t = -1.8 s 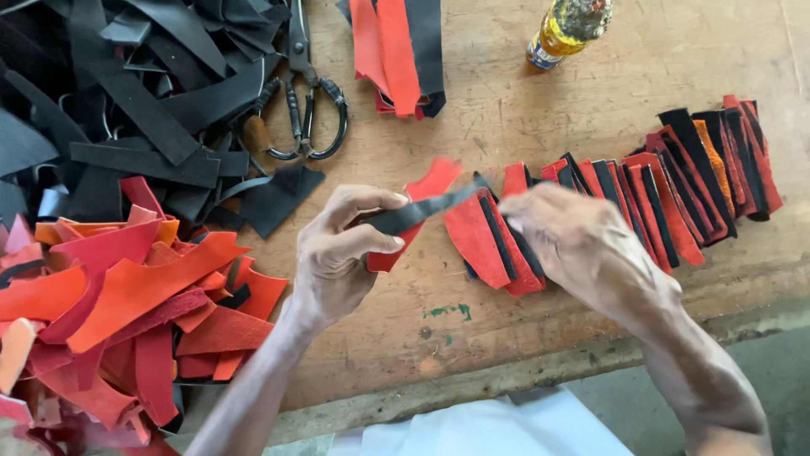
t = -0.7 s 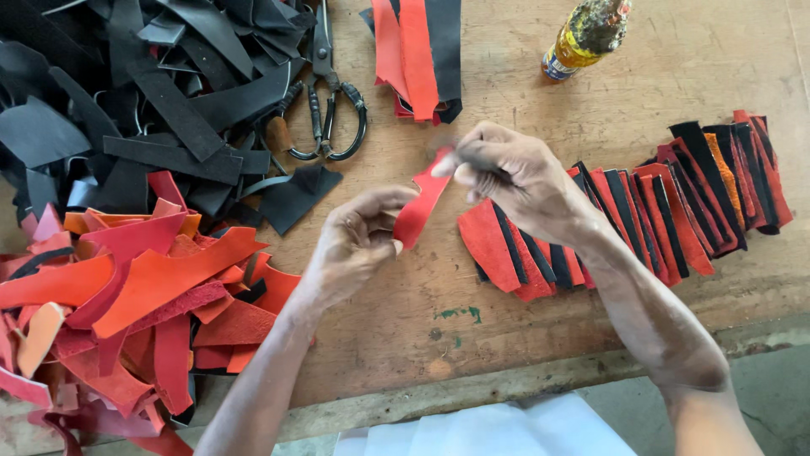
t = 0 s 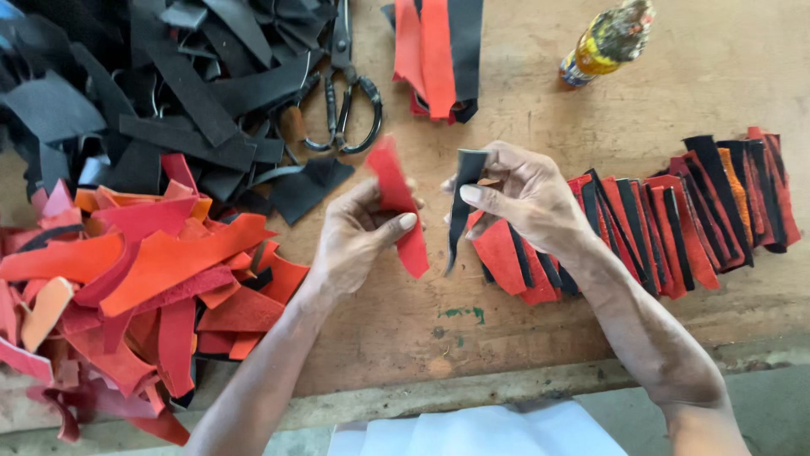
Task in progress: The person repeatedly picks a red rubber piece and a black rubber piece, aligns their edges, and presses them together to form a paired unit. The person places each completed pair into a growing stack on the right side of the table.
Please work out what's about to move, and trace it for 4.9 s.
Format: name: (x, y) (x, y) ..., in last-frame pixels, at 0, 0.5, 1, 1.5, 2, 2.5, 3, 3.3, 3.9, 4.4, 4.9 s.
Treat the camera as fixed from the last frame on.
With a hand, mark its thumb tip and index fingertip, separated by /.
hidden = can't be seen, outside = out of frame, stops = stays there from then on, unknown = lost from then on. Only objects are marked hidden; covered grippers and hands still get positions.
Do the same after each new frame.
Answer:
long curvy red rubber strip: (399, 205) (411, 244) (413, 250) (412, 253) (424, 257) (426, 258) (425, 265) (421, 247) (411, 260) (419, 251) (409, 232)
narrow tapered black rubber strip: (461, 205) (437, 231) (435, 235) (436, 236) (438, 240) (441, 244) (443, 252) (439, 236) (448, 249) (440, 245) (431, 225)
left hand: (408, 218)/(409, 190) (410, 215)/(408, 193) (407, 217)/(407, 195) (409, 217)/(411, 195) (411, 214)/(422, 209) (417, 215)/(425, 211) (417, 221)/(420, 210) (414, 228)/(413, 196) stops
right hand: (470, 189)/(462, 174) (438, 205)/(435, 190) (435, 205)/(433, 194) (434, 203)/(432, 194) (434, 207)/(433, 201) (434, 208)/(433, 204) (426, 218)/(429, 212) (435, 213)/(432, 211) (437, 219)/(422, 218) (431, 216)/(444, 220) (433, 213)/(428, 220)

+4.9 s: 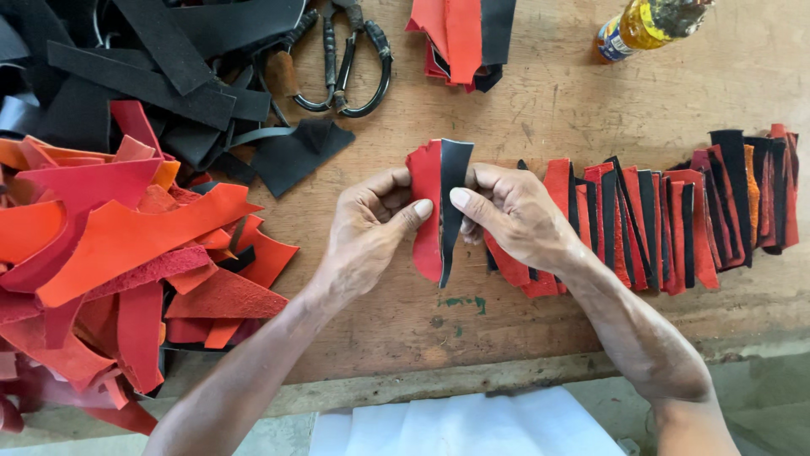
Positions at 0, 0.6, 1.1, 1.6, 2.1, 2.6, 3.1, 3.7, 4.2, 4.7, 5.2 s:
long curvy red rubber strip: (427, 213) (432, 212) (430, 205) (430, 201) (426, 192) (424, 192) (420, 192) (418, 183) (419, 182) (427, 170) (427, 164)
narrow tapered black rubber strip: (452, 206) (451, 203) (454, 196) (454, 190) (456, 181) (452, 182) (450, 181) (442, 173) (443, 172) (451, 159) (452, 152)
left hand: (430, 206)/(434, 174) (430, 210)/(431, 188) (431, 208)/(429, 166) (432, 214)/(430, 183) (431, 213)/(429, 178) (432, 209)/(432, 180) (429, 210)/(431, 184) (428, 202)/(428, 175) (428, 203)/(425, 168) (430, 208)/(426, 171) (427, 204)/(419, 164)
right hand: (458, 194)/(448, 200) (453, 196)/(461, 198) (453, 198)/(436, 193) (450, 195)/(464, 199) (451, 204)/(445, 206) (447, 206)/(454, 203) (453, 212)/(434, 203) (447, 203)/(459, 201) (448, 213)/(462, 216) (452, 195)/(465, 201) (451, 208)/(462, 213)

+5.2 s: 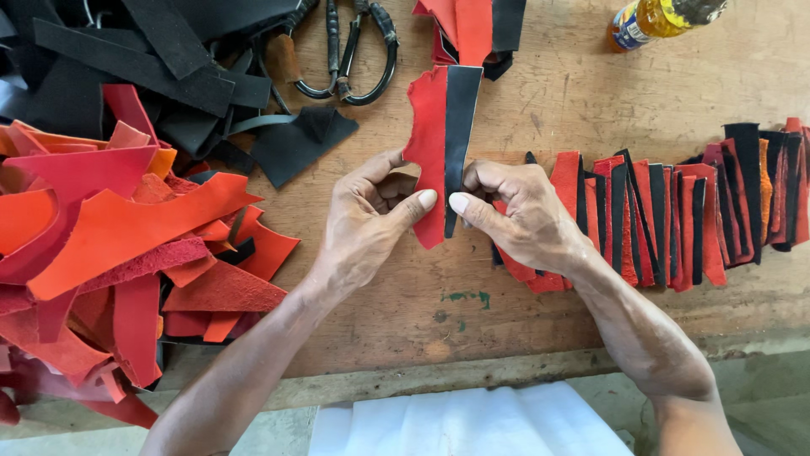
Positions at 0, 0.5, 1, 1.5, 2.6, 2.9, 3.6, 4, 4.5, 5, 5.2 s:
long curvy red rubber strip: (430, 155) (438, 156) (429, 173) (416, 155) (417, 138) (427, 146) (423, 138) (422, 139) (423, 141) (422, 128) (418, 132)
narrow tapered black rubber strip: (457, 143) (464, 145) (456, 162) (440, 143) (441, 125) (448, 133) (448, 127) (445, 127) (446, 131) (446, 116) (443, 121)
left hand: (430, 196)/(422, 155) (440, 205)/(437, 167) (438, 196)/(448, 181) (433, 194)/(434, 169) (432, 198)/(430, 158) (433, 203)/(434, 160) (436, 205)/(432, 159) (442, 216)/(432, 158) (436, 213)/(421, 148) (435, 207)/(410, 143) (433, 201)/(414, 141)
right hand: (455, 201)/(465, 207) (458, 196)/(458, 197) (462, 197)/(452, 191) (454, 202)/(458, 206) (456, 201)/(456, 213) (454, 206)/(465, 219) (456, 206)/(468, 219) (454, 201)/(465, 216) (451, 217)/(463, 211) (451, 209)/(460, 206) (451, 206)/(453, 210)

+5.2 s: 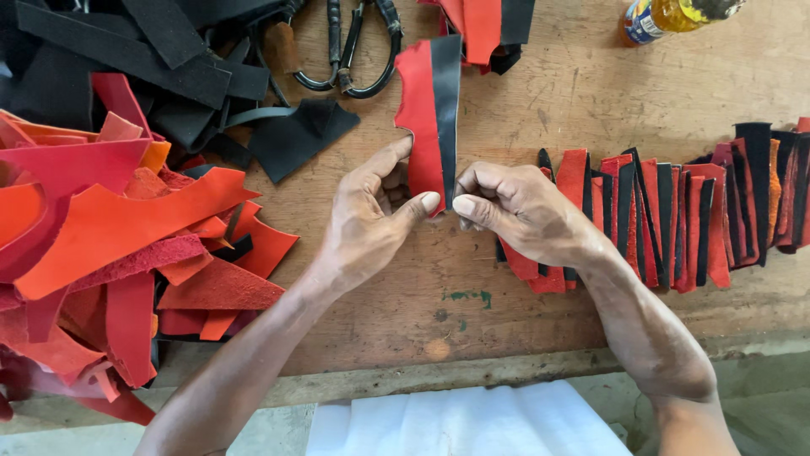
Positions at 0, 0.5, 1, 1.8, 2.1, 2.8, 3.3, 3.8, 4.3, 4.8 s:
long curvy red rubber strip: (421, 125) (430, 121) (427, 142) (424, 171) (411, 216) outside stops
narrow tapered black rubber strip: (447, 114) (457, 111) (451, 132) (452, 163) (433, 204) outside stops
short wide orange-red rubber piece: (520, 262) (520, 262) (520, 262) (520, 262) (520, 262) (520, 262) (520, 262) (551, 223) (555, 229) (530, 278)
wide triangular black rubber piece: hidden hidden hidden hidden hidden (547, 226) (547, 226) (557, 228) (559, 230) (539, 278)
left hand: (436, 198)/(417, 135) (442, 201)/(427, 143) (436, 189)/(441, 187) (442, 182)/(423, 189) (411, 158)/(427, 168) (434, 169)/(432, 151) (523, 233)/(538, 167) (534, 225)/(561, 177) (528, 220)/(561, 198) (504, 267)/(549, 270)
right hand: (455, 203)/(457, 207) (451, 197)/(462, 204) (457, 187)/(467, 204) (442, 202)/(435, 188) (436, 252)/(444, 234) outside (571, 229)/(583, 157) (571, 229)/(588, 161) (576, 220)/(584, 174) (569, 192)/(574, 181)

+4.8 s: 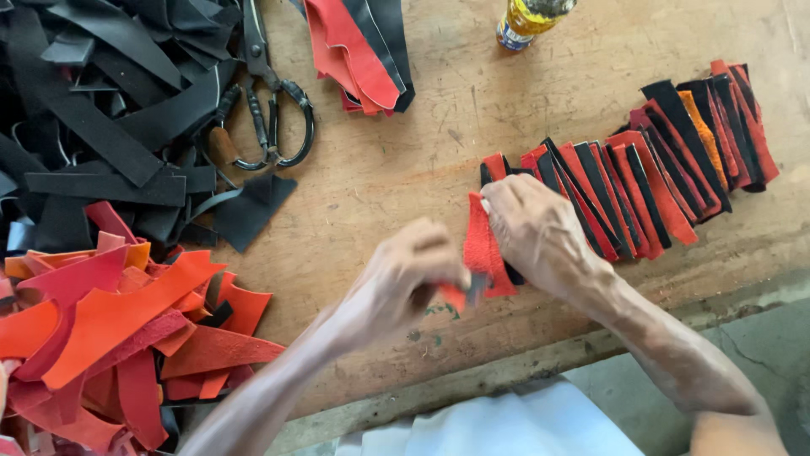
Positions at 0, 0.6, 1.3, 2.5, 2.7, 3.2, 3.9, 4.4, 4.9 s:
short wide orange-red rubber piece: (453, 291) (388, 230) (404, 219) (364, 201) (365, 201) (366, 198) stops
wide triangular black rubber piece: (473, 289) (407, 218) (423, 233) (413, 198) (412, 195) (412, 187) (411, 186) (416, 188) (413, 193)
left hand: (432, 286)/(463, 280) (372, 257)/(395, 236) (382, 238)/(371, 213) (360, 214)/(362, 191) (366, 219)/(366, 195) (372, 224)/(369, 193) (383, 237)/(373, 196) (389, 245)/(370, 191) (396, 244)/(368, 190)
right hand: (485, 203)/(487, 192) (497, 197)/(469, 187) (440, 253)/(400, 235) (424, 221)/(421, 181) (423, 216)/(418, 176) (422, 207)/(417, 167) (416, 217)/(416, 169) (402, 234)/(415, 164) (401, 233)/(407, 188)

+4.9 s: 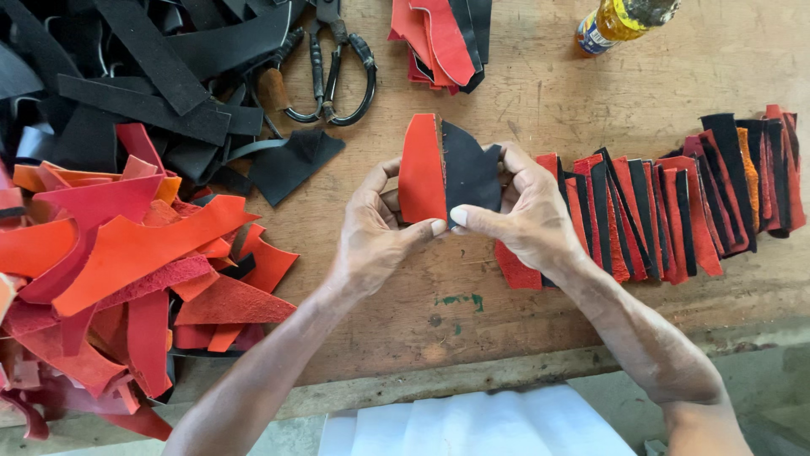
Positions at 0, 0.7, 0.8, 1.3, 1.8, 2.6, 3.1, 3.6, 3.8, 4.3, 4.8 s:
short wide orange-red rubber piece: (423, 172) (420, 175) (421, 176) (419, 185) (420, 186) (424, 188) (425, 196) (421, 203) (424, 203) (430, 217) (427, 216)
wide triangular black rubber piece: (470, 174) (469, 176) (468, 176) (467, 188) (467, 187) (472, 192) (472, 198) (466, 210) (468, 209) (468, 229) (465, 227)
left hand: (446, 224)/(421, 163) (436, 215)/(428, 176) (437, 215)/(429, 178) (434, 214)/(435, 182) (435, 217)/(436, 195) (430, 212)/(430, 186) (441, 215)/(435, 180) (434, 212)/(433, 180) (435, 212)/(436, 182) (437, 218)/(440, 193) (437, 215)/(437, 187)
right hand: (455, 214)/(466, 167) (456, 210)/(466, 180) (457, 212)/(466, 180) (458, 219)/(453, 191) (456, 217)/(454, 190) (463, 214)/(455, 180) (461, 212)/(452, 192) (462, 216)/(457, 204) (464, 215)/(458, 201) (465, 215)/(458, 204) (463, 212)/(457, 195)

